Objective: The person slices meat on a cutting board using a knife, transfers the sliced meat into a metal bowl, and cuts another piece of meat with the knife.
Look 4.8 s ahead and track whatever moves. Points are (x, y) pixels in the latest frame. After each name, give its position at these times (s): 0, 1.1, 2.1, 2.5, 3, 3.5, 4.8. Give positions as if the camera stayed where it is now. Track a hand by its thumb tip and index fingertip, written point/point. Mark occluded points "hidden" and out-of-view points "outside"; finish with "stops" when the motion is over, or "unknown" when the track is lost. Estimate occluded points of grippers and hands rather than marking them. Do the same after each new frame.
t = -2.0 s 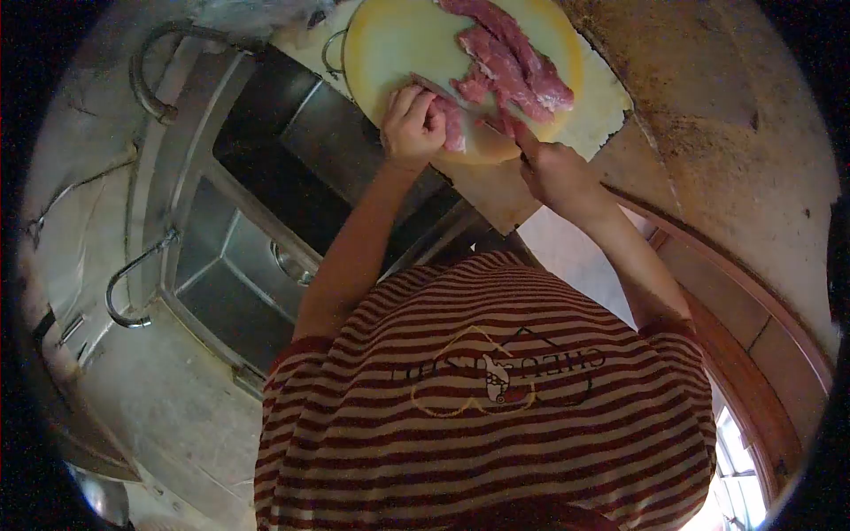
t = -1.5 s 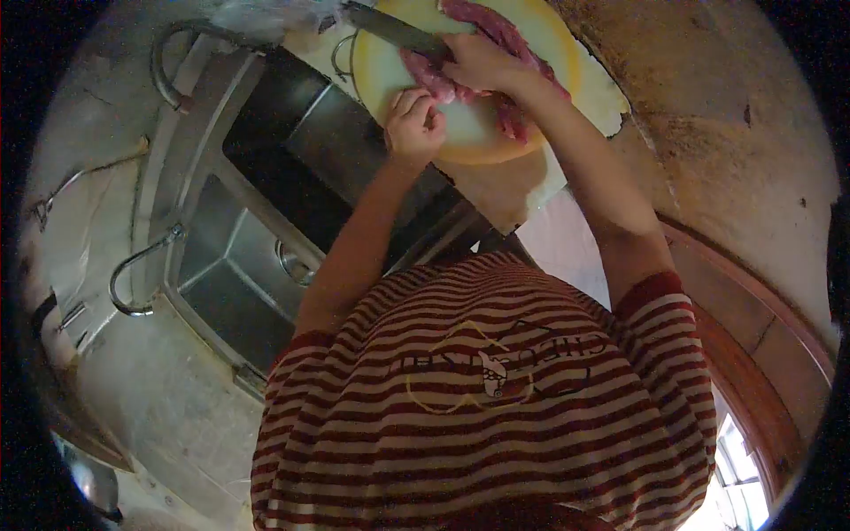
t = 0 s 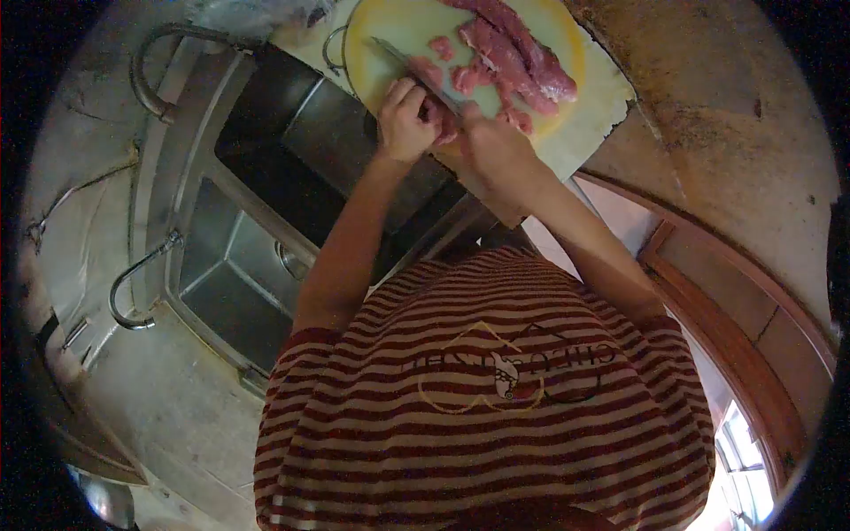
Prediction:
kitchen knife: (428, 84) (416, 75) (388, 61) (455, 100) (385, 66) (485, 128) (362, 54)
left hand: (428, 104)/(427, 91) (428, 100)/(425, 95) (428, 103)/(428, 95) (425, 98)/(423, 91) (428, 104)/(426, 97) (438, 116)/(435, 110) (434, 123)/(432, 112)
right hand: (463, 136)/(466, 116) (454, 114)/(458, 99) (423, 92)/(408, 59) (502, 143)/(504, 123) (418, 96)/(414, 74) (521, 170)/(517, 136) (392, 86)/(389, 65)

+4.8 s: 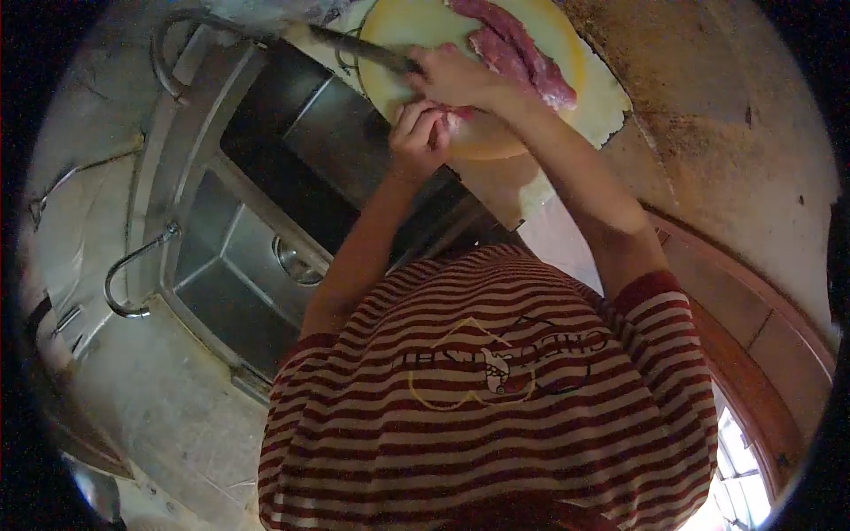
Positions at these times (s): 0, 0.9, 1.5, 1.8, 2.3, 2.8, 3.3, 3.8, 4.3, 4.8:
kitchen knife: (376, 54) (479, 148) (484, 138) (462, 132) (481, 102) (447, 119) (480, 130) (435, 117) (458, 109) (452, 137)
small chunk of raw meat: (448, 119) (443, 119) (446, 121) (444, 125) (440, 116) (444, 125) (442, 124) (442, 138) stops
left hand: (440, 125)/(438, 114) (449, 134)/(446, 123) (452, 136)/(451, 127) (451, 134)/(449, 126) (450, 133)/(450, 125) (451, 135)/(449, 127) (449, 135)/(447, 127) (448, 138)/(442, 130) stops
right hand: (404, 86)/(401, 66) (511, 171)/(516, 156) (525, 182)/(533, 162) (504, 183)/(504, 162) (520, 151)/(515, 121) (485, 161)/(483, 141) (519, 178)/(526, 163) (473, 161)/(474, 143) (501, 154)/(501, 129) (497, 181)/(503, 167)

